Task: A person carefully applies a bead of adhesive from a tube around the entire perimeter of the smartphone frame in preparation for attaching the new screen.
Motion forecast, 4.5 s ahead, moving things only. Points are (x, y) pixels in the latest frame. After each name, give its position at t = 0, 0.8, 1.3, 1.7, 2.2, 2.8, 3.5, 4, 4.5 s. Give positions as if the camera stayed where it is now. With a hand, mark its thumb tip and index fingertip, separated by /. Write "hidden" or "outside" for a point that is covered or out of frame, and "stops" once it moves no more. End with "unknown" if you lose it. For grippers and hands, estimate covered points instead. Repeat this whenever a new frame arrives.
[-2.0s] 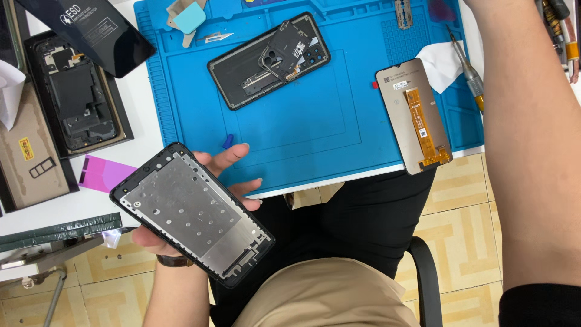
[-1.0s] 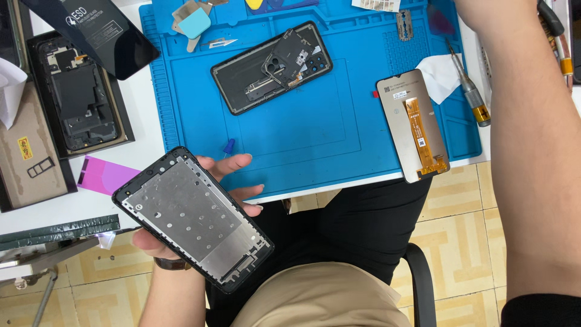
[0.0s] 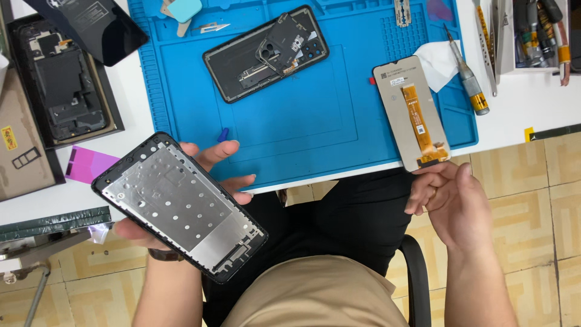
black phone frame with silver plate: (180, 206) (177, 206) (172, 203) (172, 200) (170, 191) (172, 193) (165, 190) stops
replacement screen with orange flex cable: (412, 114) (371, 135) (324, 147) stops
small white label sticker: (398, 81) (388, 104) (344, 117) (344, 117) (344, 116) (345, 116) (342, 117) (344, 117) (347, 119)
left hand: (122, 235)/(194, 153) (116, 234)/(199, 154) (114, 232)/(198, 155) (116, 234)/(198, 154) (117, 225)/(202, 157) (122, 228)/(202, 155) (121, 224)/(203, 155) (114, 222)/(217, 148) (117, 220)/(203, 154)
right hand: (469, 171)/(422, 177) (381, 172)/(355, 202) (355, 181)/(353, 199) (345, 108)/(340, 109) (346, 114)/(344, 114) (349, 111)/(350, 112) (348, 108)/(333, 99) (351, 115)/(342, 104) (352, 105)/(351, 123)

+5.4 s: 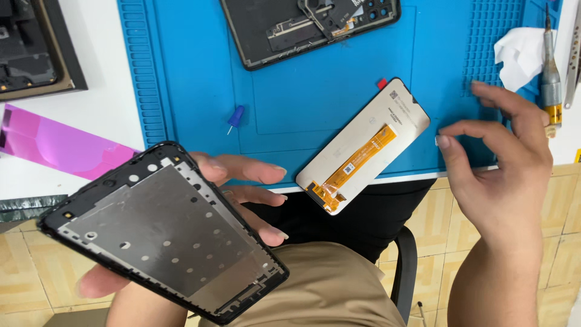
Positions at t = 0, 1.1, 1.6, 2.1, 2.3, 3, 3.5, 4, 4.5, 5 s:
black phone frame with silver plate: (174, 233) (181, 233) (172, 229) (171, 227) (174, 235) (175, 242) (170, 237) (163, 233) (161, 226) (151, 224)
replacement screen with orange flex cable: (363, 146) (363, 146) (363, 146) (366, 146) (398, 153) (429, 170) (357, 160) (345, 151) stops
left hand: (95, 298)/(222, 176) (104, 295)/(224, 175) (96, 295)/(224, 175) (90, 289)/(216, 165) (84, 294)/(216, 161) (85, 294)/(215, 157) (84, 294)/(214, 162) (83, 294)/(219, 172) (83, 291)/(225, 170) (83, 288)/(226, 173)
right hand: (445, 137)/(448, 136) (417, 128)/(398, 125) (431, 206)/(448, 210) (350, 249)/(320, 208) (479, 212)/(375, 149) (469, 196)/(413, 164) (378, 226)/(346, 180) (363, 237)/(324, 249) (370, 132)/(374, 105) (366, 130)/(354, 95)

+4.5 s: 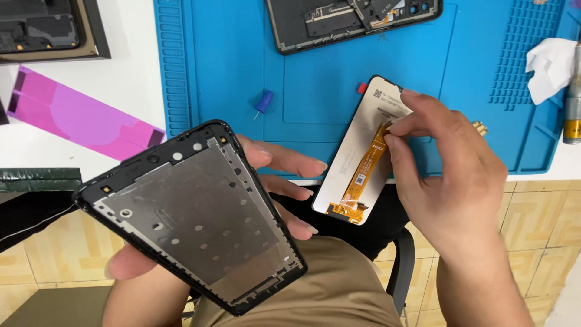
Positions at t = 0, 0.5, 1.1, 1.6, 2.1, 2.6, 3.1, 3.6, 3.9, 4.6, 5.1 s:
black phone frame with silver plate: (200, 216) (191, 213) (187, 217) (205, 221) (216, 214) (218, 223) (214, 223) (212, 224) (214, 215) (217, 218) (233, 238)
replacement screen with orange flex cable: (363, 152) (363, 152) (363, 152) (363, 152) (375, 154) (415, 167) (511, 160) (390, 145) (393, 143) (433, 158) (500, 206)
left hand: (120, 280)/(263, 162) (122, 276)/(265, 165) (187, 205)/(264, 167) (154, 273)/(270, 169) (130, 270)/(259, 148) (130, 276)/(258, 137) (131, 270)/(255, 129) (132, 279)/(257, 141) (134, 271)/(256, 139) (138, 271)/(265, 138) (183, 308)/(287, 151)
right hand: (396, 133)/(407, 106) (393, 131)/(387, 94) (423, 117)/(421, 88) (527, 205)/(535, 214) (397, 211)/(335, 196) (463, 210)/(387, 167) (558, 220)/(471, 149) (412, 218)/(385, 196) (425, 216)/(365, 190) (495, 189)/(417, 153) (542, 314)/(487, 173)

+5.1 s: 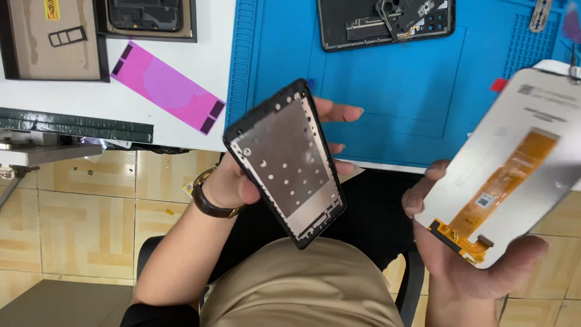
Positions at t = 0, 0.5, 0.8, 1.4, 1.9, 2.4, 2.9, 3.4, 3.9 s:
black phone frame with silver plate: (286, 163) (307, 244) (258, 266) (238, 222) (241, 226) (319, 254) (334, 209) (344, 164) (339, 155)
replacement screen with orange flex cable: (504, 168) (508, 292) (456, 314) (425, 291) (425, 280) (491, 259) (494, 214) (503, 147) (498, 150)
left hand: (251, 197)/(330, 109) (284, 325)/(347, 188) outside/(299, 194) (248, 218)/(291, 104) (257, 225)/(288, 117) outside/(331, 181) (353, 308)/(336, 153) (372, 251)/(337, 114) (366, 238)/(334, 110)
right hand: (539, 248)/(493, 149) outside/(454, 229) outside/(470, 275) (396, 316)/(470, 246) (397, 310)/(470, 240) (419, 298)/(448, 200) (445, 277)/(466, 164) (432, 219)/(441, 156) (448, 210)/(466, 131)

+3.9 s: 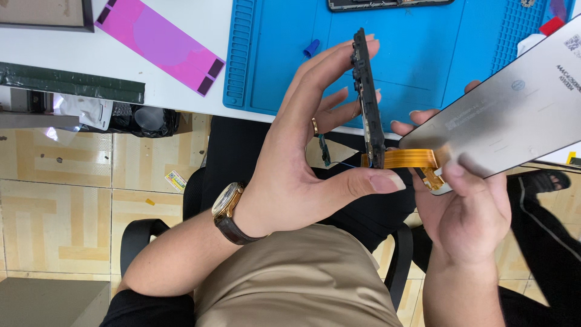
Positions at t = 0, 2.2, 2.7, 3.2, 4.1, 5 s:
black phone frame with silver plate: (369, 102) (331, 101) (301, 111) (295, 119) (378, 151) (392, 201)
replacement screen with orange flex cable: (504, 114) hidden hidden (367, 134) (397, 245) (425, 258)
left hand: (396, 185)/(364, 55) (397, 227)/(380, 70) (374, 223)/(367, 85) (364, 219)/(366, 95) (341, 269)/(448, 159) (380, 286)/(439, 202)

